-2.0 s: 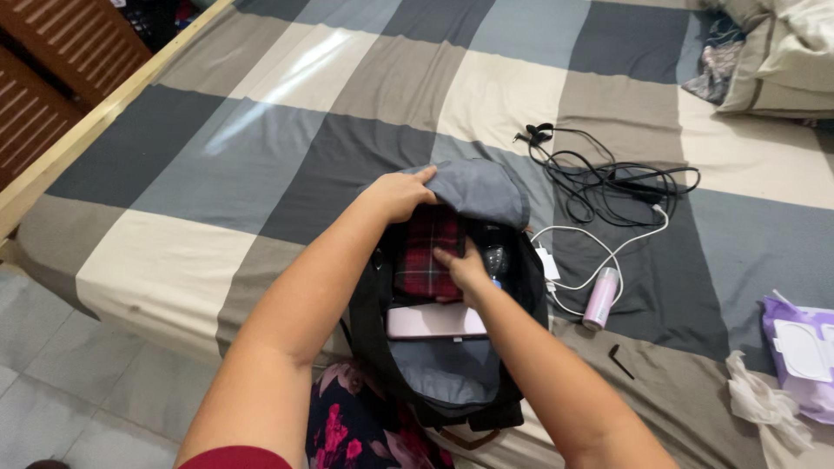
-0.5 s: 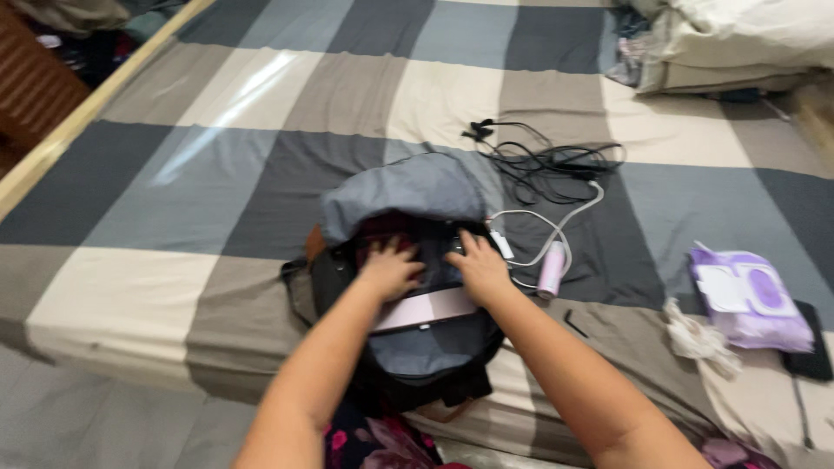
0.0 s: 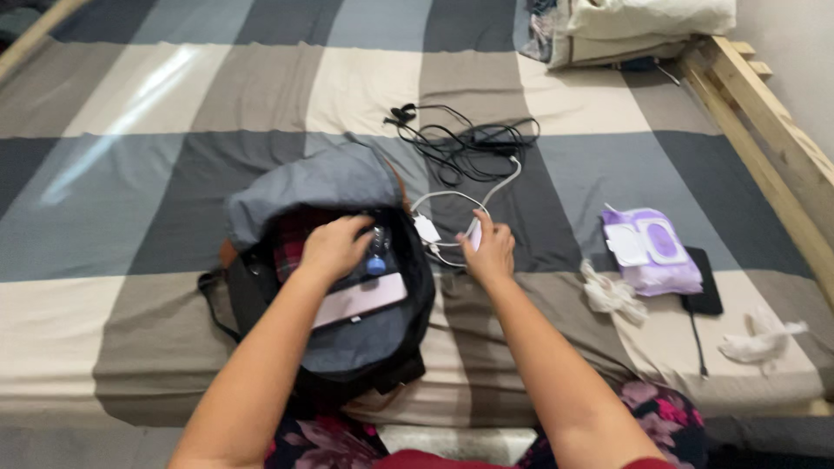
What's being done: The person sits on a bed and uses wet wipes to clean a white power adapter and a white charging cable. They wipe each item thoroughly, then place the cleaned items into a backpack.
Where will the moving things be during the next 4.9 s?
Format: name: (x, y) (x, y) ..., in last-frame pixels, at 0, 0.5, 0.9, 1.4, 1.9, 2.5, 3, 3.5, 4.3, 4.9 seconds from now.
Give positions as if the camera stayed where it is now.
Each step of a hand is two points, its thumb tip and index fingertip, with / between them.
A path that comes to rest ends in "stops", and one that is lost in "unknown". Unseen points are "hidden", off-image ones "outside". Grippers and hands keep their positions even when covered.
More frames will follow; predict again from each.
pink spray bottle: (476, 234) (453, 261) (465, 295) (464, 289) (491, 310) (491, 310) (437, 243) (484, 257) (471, 291) (517, 291)
crumpled white wipe: (598, 285) (598, 285) (591, 263) (608, 267) (503, 265) (496, 257) (449, 281) (448, 254) (468, 276) (484, 294)
left hand: (373, 241)/(371, 227) (473, 260)/(466, 258) (488, 296)/(478, 294) (449, 273)/(471, 291) (450, 265)/(508, 296) (482, 278)/(497, 310) (417, 247)/(456, 246) (480, 271)/(468, 243) (319, 172)/(346, 184) (485, 284)/(481, 285)
right hand: (458, 240)/(471, 213) (483, 307)/(487, 278) (585, 294)/(590, 288) (598, 269)/(603, 267) (510, 291)/(499, 266) (520, 236)/(506, 246) (452, 333)/(443, 298) (496, 276)/(468, 268) (461, 304)/(468, 286) (542, 263)/(498, 245)

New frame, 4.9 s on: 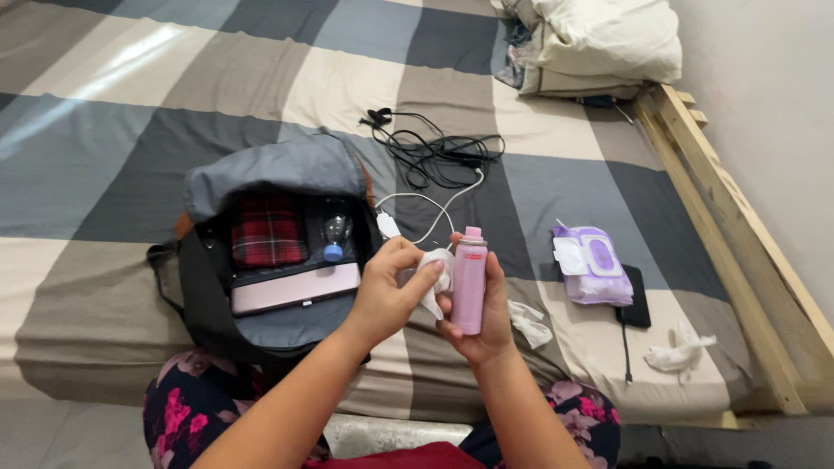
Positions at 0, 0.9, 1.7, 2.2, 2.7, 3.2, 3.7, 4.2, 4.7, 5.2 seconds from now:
pink spray bottle: (469, 283) (491, 258) (551, 203) (453, 279) (557, 179) (422, 282) (421, 286) (409, 282) (395, 280) (418, 311)
crumpled white wipe: (437, 276) (408, 264) (414, 273) (411, 242) (401, 241) (421, 221) (434, 235) (462, 233) (430, 230) (422, 215)
left hand: (439, 268)/(435, 269) (388, 248)/(395, 261) (392, 256)/(398, 273) (389, 234)/(398, 245) (377, 234)/(385, 243) (385, 229)/(402, 227) (397, 234)/(418, 233) (350, 214)/(391, 217) (358, 213)/(393, 227) (392, 217)/(429, 248)
right hand: (494, 259)/(457, 239) (506, 235)/(501, 204) (527, 193)/(579, 156) (435, 279)/(454, 231) (538, 168)/(576, 131) (405, 298)/(444, 231) (401, 291)/(429, 247) (473, 252)/(457, 246) (411, 285)/(408, 250) (423, 250)/(416, 236)

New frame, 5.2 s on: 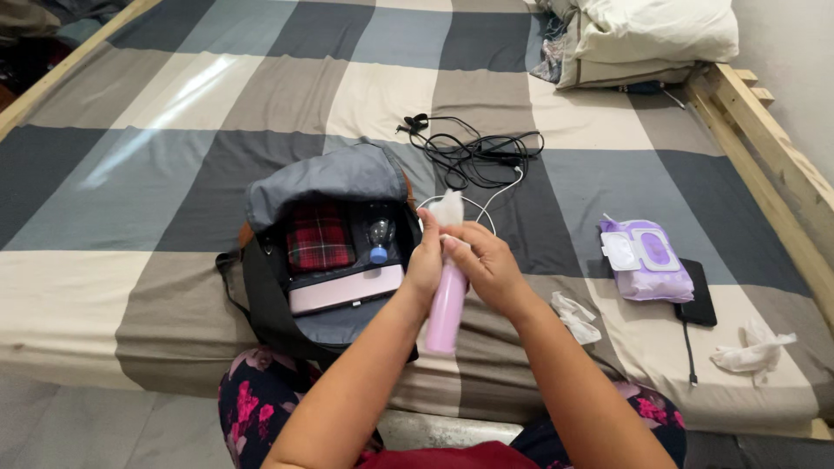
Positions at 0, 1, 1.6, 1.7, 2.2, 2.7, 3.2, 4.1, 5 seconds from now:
pink spray bottle: (447, 302) (478, 258) (492, 254) (485, 249) (332, 227) (346, 206) (360, 224) stops
crumpled white wipe: (447, 210) (516, 200) (482, 219) (457, 234) (436, 296) (458, 303) (493, 285) (585, 260) (716, 309)
crumpled white wipe: (575, 318) (575, 318) (575, 318) (575, 318) (575, 318) (575, 318) (575, 318) (572, 288) (696, 301)
white power adapter: (425, 224) (425, 224) (425, 224) (425, 224) (425, 224) (425, 224) (425, 224) (496, 261) (479, 293)
white charging cable: (485, 210) (485, 210) (485, 210) (485, 210) (485, 210) (485, 210) (452, 167) (522, 164) (509, 217)
left hand: (421, 214)/(459, 242) (447, 251)/(463, 272) (467, 266)/(473, 271) (452, 267)/(459, 263) (323, 235)/(324, 243) (352, 224)/(335, 209) (448, 236)/(448, 223) (476, 187)/(482, 199) (498, 234)/(503, 244)
right hand: (450, 244)/(442, 231) (477, 228)/(500, 215) (524, 233)/(488, 233) (498, 239)/(467, 242) (419, 283)/(430, 296) (443, 283)/(442, 297) (489, 267)/(494, 269) (596, 246)/(602, 238) (730, 294)/(742, 279)

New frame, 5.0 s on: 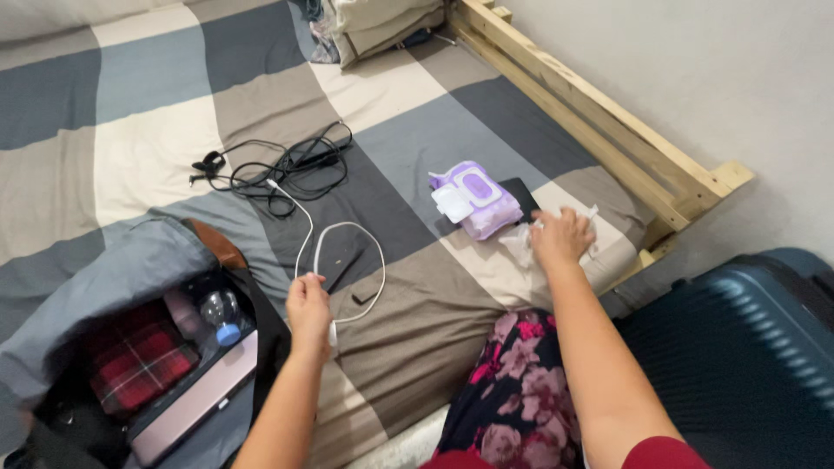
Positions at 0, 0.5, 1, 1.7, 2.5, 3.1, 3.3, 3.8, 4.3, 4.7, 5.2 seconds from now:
crumpled white wipe: (541, 234) (544, 254) stops
crumpled white wipe: (519, 242) (505, 268) stops
purple wet wipes pack: (476, 199) (469, 230) (451, 233) (450, 233) (446, 230) (440, 231) (436, 235) (439, 224) (410, 272) stops
fresh white wet wipe: hidden hidden hidden hidden (454, 187) (529, 186) (485, 220) (438, 248) (367, 319) (302, 365) (393, 288)
white power adapter: (331, 335) (331, 335) (332, 336) (332, 336) (332, 336) (332, 336) (332, 336) (330, 335) (313, 325) (301, 350) (311, 366)
white charging cable: (319, 248) (300, 319) (300, 319) (300, 319) (300, 319) (300, 319) (300, 319) (300, 319) (236, 286) (209, 302) (365, 314)
left hand: (311, 275)/(322, 282) (426, 261)/(413, 232) (447, 219)/(449, 215) (443, 204)/(442, 206) (454, 244)/(421, 196) (458, 245)/(445, 221) (440, 234)/(433, 218) (361, 369)/(354, 331) (270, 326)/(312, 321) (244, 349)/(298, 342) (258, 371)/(310, 359)
right hand: (534, 231)/(537, 214) (473, 232)/(474, 212) (453, 234)/(466, 200) (447, 232)/(455, 205) (476, 157)/(474, 166) (572, 146)/(556, 146) (463, 194)/(485, 185) (452, 259)/(452, 243) (395, 279)/(389, 278) (315, 321)/(296, 313) (381, 251)/(397, 243)

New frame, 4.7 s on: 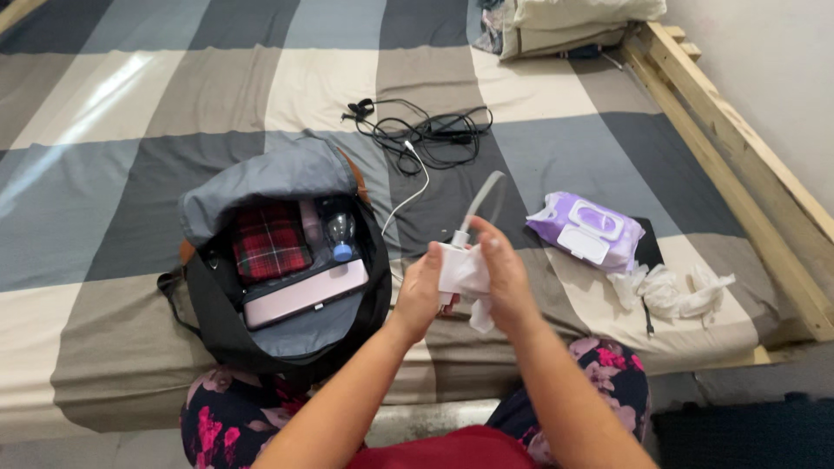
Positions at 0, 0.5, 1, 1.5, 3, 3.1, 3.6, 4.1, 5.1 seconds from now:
fresh white wet wipe: (467, 276) (523, 256) (439, 283) (468, 265) (486, 289) (487, 287) (497, 285) (484, 238) (449, 269)
white power adapter: (451, 271) (448, 289) hidden hidden (442, 275) (456, 287) (464, 290) (474, 255) (446, 262)
white charging cable: (407, 201) (487, 271) (482, 203) stops
left hand: (436, 243)/(466, 258) (428, 268)/(463, 278) (416, 264)/(451, 264) (455, 265)/(467, 253) (433, 267)/(441, 257) (447, 277)/(452, 267) (443, 274)/(459, 262) (490, 280)/(472, 242) (436, 263)/(429, 240)
right hand: (492, 243)/(474, 233) (526, 219)/(540, 217) (448, 312)/(424, 301) (506, 242)/(464, 252) (477, 281)/(472, 251) (482, 265)/(475, 249) (494, 251)/(481, 241) (505, 226)/(476, 224) (460, 306)/(452, 256)

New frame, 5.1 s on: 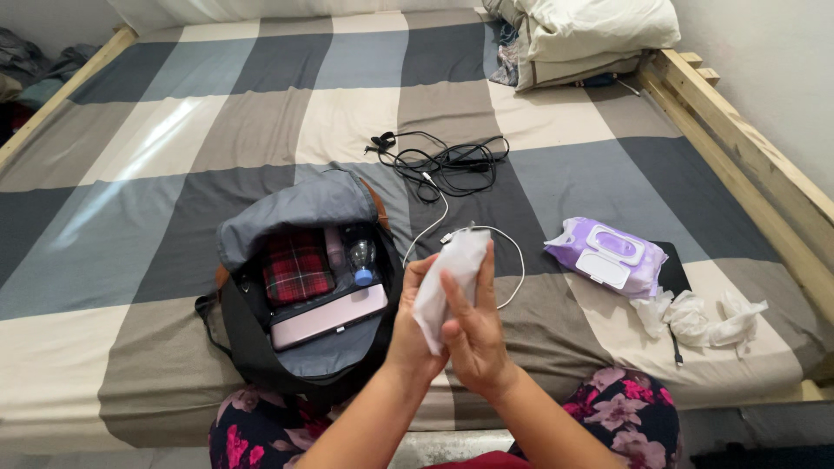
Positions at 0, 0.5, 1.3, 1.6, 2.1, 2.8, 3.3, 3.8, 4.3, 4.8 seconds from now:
fresh white wet wipe: (450, 283) (478, 277) (506, 272) (521, 265) (498, 276) (495, 283) (517, 274) (509, 281) (487, 265) (492, 263)
left hand: (442, 280)/(436, 259) (452, 291)/(441, 283) (441, 287)/(458, 270) (445, 287)/(437, 259) (449, 297)/(443, 266) (428, 270)/(448, 274) (445, 280)/(445, 265) (444, 291)/(432, 266) (437, 272)/(453, 278) (461, 281)/(446, 255)
right hand: (461, 318)/(452, 271) (497, 286)/(458, 259) (493, 270)/(464, 256) (516, 266)/(495, 248) (488, 289)/(488, 271) (485, 282)/(470, 260) (498, 274)/(499, 262) (508, 262)/(493, 256) (481, 264)/(468, 240) (487, 258)/(472, 250)

